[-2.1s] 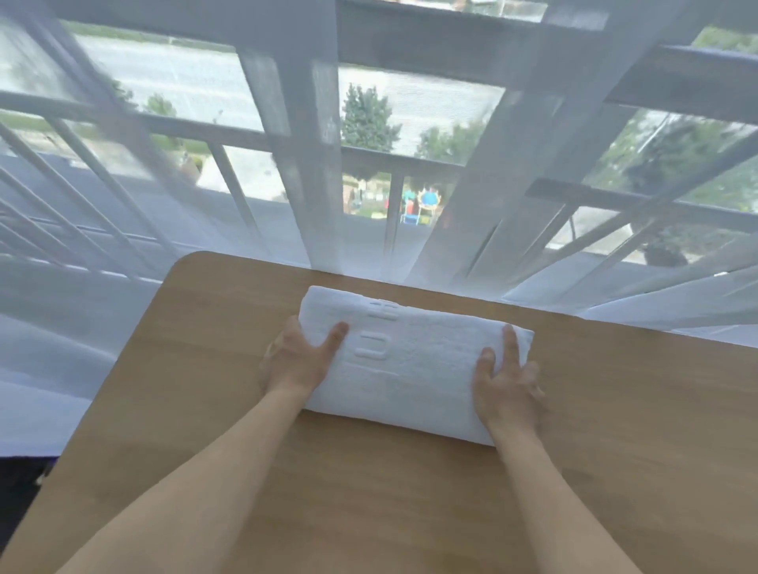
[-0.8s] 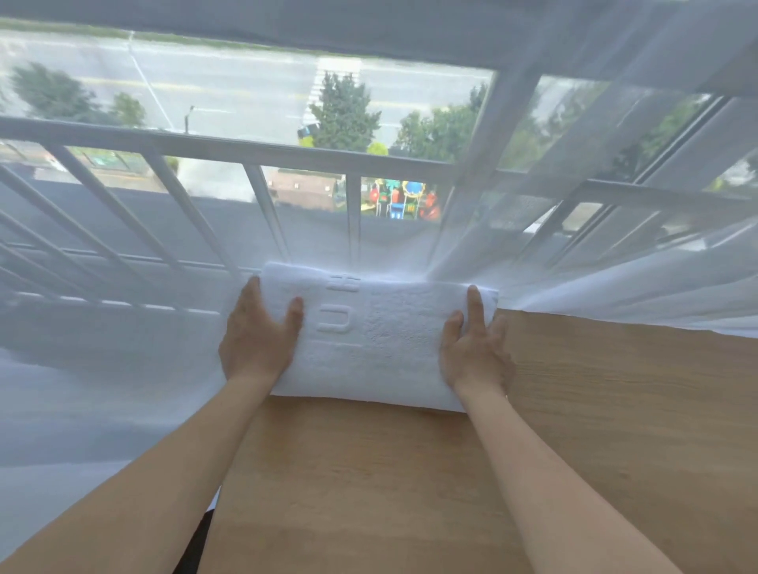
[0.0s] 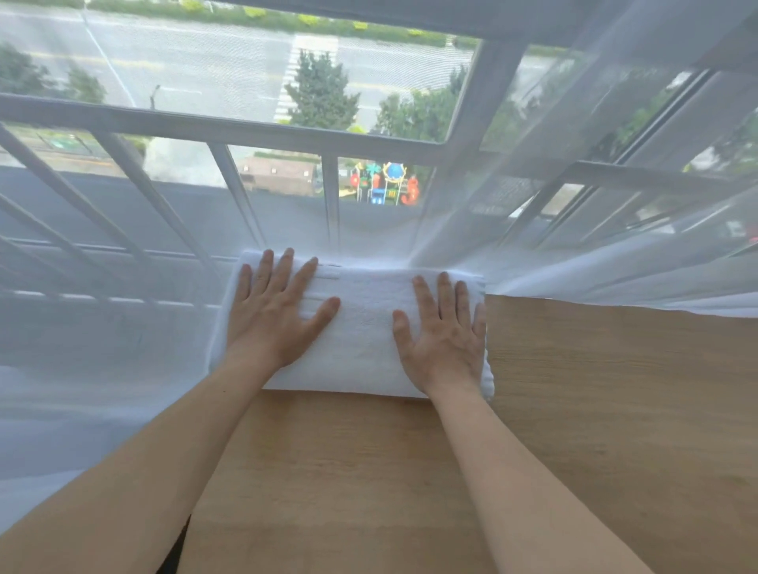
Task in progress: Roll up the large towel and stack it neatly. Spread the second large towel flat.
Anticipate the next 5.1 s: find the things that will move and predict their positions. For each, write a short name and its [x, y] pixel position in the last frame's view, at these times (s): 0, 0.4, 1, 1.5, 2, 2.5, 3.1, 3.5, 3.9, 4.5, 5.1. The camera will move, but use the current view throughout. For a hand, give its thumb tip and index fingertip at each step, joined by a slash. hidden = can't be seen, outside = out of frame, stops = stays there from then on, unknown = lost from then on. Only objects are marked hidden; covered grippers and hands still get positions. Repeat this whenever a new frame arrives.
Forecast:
left hand: [334, 296]/[311, 254] [334, 309]/[317, 271] [562, 470]/[536, 404] outside outside outside outside outside outside outside outside/[685, 570]
right hand: [401, 312]/[423, 277] [402, 320]/[422, 285] [577, 487]/[591, 418] outside outside outside outside outside outside outside outside/[757, 477]

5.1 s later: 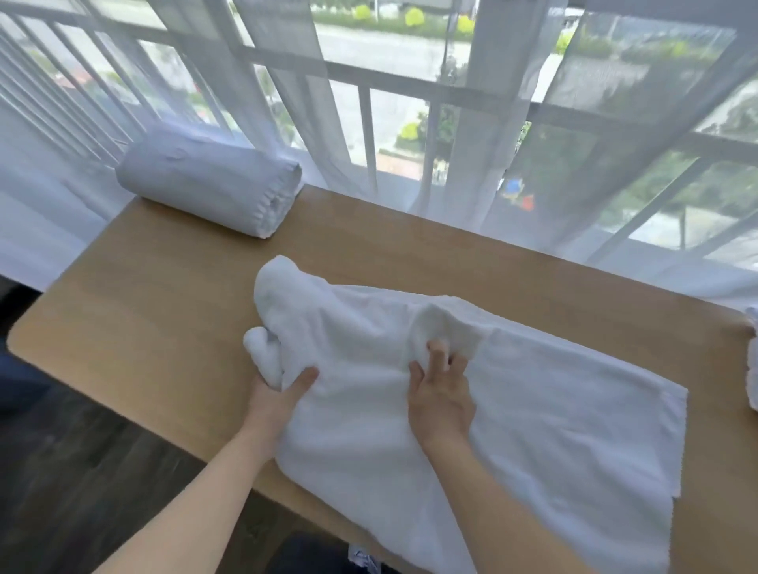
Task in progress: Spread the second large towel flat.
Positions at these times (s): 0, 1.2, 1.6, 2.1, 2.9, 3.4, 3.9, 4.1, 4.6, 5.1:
large white towel: [462, 414] [399, 374] [407, 372] [407, 373] [400, 372] [411, 369] [412, 339] [412, 341] [394, 327] [379, 318]
left hand: [321, 365]/[304, 351] [280, 250]/[289, 266] [300, 236]/[299, 233] [276, 266]/[266, 256] [276, 263]/[266, 266] [293, 214]/[296, 216] [313, 204]/[306, 216] [305, 219]/[300, 233] [244, 285]/[252, 287] [234, 292]/[238, 303]
right hand: [419, 362]/[434, 347] [271, 336]/[298, 304] [277, 340]/[300, 304] [277, 335]/[299, 301] [308, 325]/[330, 304] [406, 277]/[418, 268] [425, 251]/[430, 257] [431, 254]/[433, 262] [362, 240]/[372, 236] [330, 204]/[335, 208]

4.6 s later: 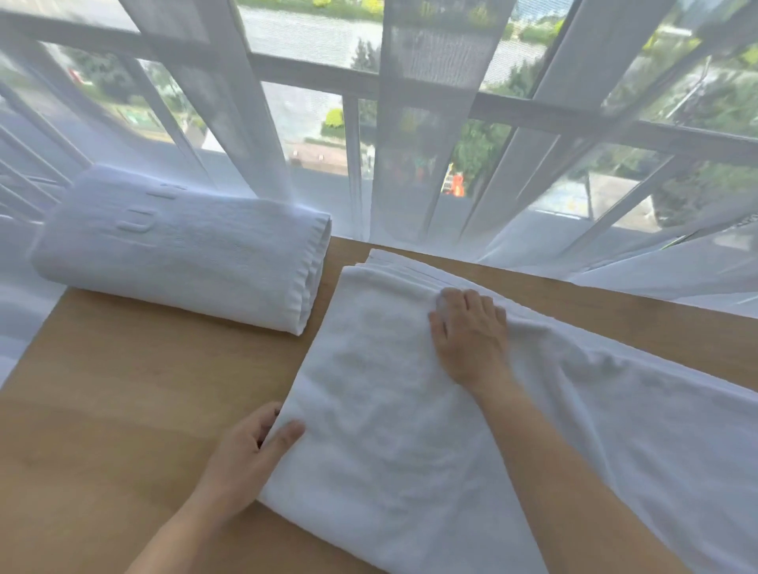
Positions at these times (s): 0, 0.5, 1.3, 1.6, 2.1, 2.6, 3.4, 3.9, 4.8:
large white towel: [521, 438] [499, 434] [490, 444] [490, 443] [484, 458] [524, 479] [508, 459] [529, 465] [593, 475]
left hand: [302, 423]/[308, 418] [294, 443]/[296, 451] [284, 450]/[247, 489] [280, 468]/[251, 502] [279, 493]/[248, 481] [362, 498]/[355, 440] [620, 479]/[597, 415] [613, 472]/[595, 410] outside
right hand: [440, 315]/[447, 305] [384, 268]/[386, 270] [381, 269]/[386, 271] [371, 271]/[382, 273] [364, 295]/[376, 272] [426, 381]/[440, 341] [732, 421]/[739, 390] outside outside

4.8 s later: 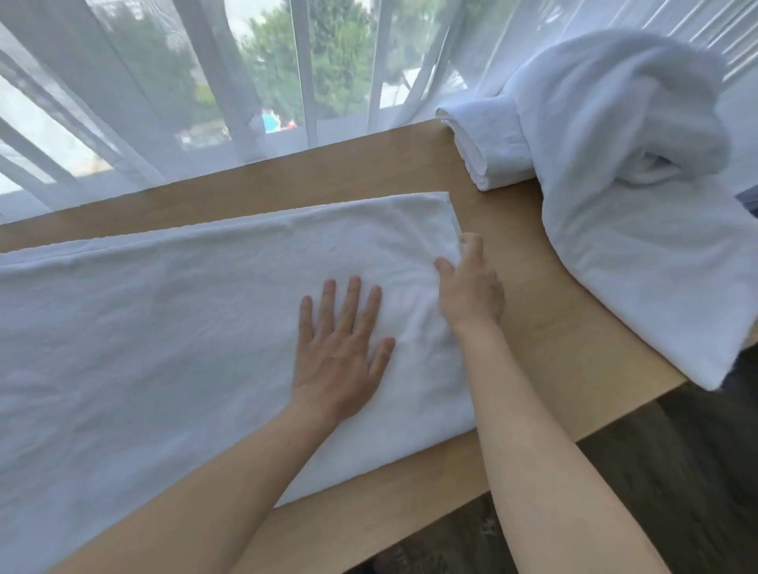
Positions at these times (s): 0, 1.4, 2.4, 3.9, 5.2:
large white towel: [207, 355] [231, 353] [244, 341] [246, 343] [229, 341]
left hand: [385, 337]/[370, 288] [388, 337]/[376, 287] [414, 290]/[404, 246] [340, 288]/[321, 246] [333, 286]/[309, 243]
right hand: [447, 255]/[465, 240] [429, 296]/[455, 278] [467, 302]/[468, 326] [404, 254]/[413, 217] [372, 291]/[379, 253]

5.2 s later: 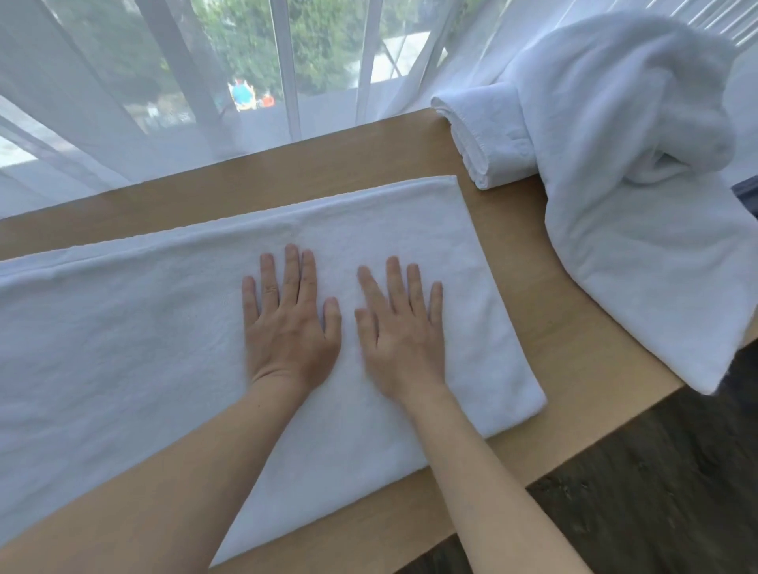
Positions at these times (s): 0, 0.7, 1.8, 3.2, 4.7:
large white towel: [213, 367] [216, 379] [208, 395] [182, 405] [206, 391]
left hand: [326, 299]/[298, 252] [332, 324]/[323, 281] outside outside [343, 300]/[324, 250]
right hand: [369, 306]/[374, 263] [477, 344]/[499, 305] [117, 482]/[121, 413] [127, 472]/[123, 409] [407, 302]/[423, 258]

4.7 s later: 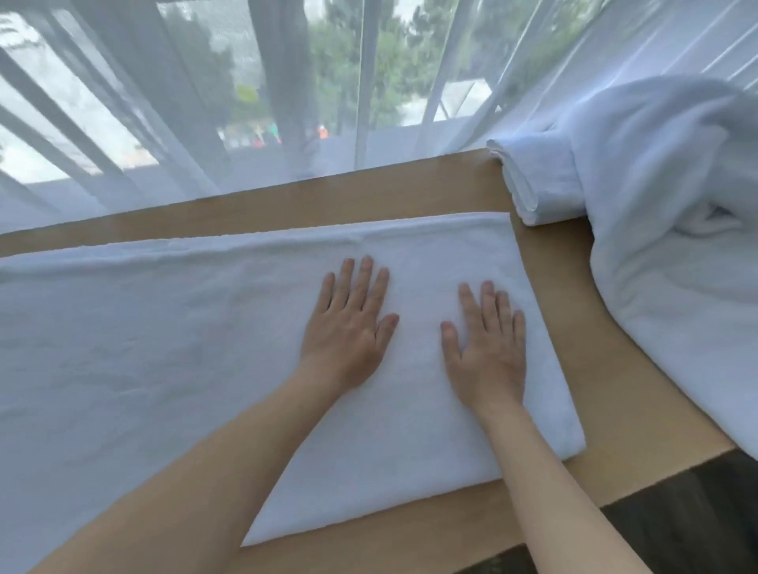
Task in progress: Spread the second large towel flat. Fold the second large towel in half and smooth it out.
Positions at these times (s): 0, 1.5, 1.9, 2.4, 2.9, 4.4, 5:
large white towel: [261, 379] [185, 400] outside [63, 405] [49, 402] [104, 377] [104, 408]
left hand: [392, 312]/[378, 265] [235, 253]/[220, 221] outside outside outside outside outside
right hand: [450, 321]/[469, 282] [145, 384]/[192, 362] outside outside outside/[11, 420] [172, 456]/[189, 396] [77, 466]/[84, 415]

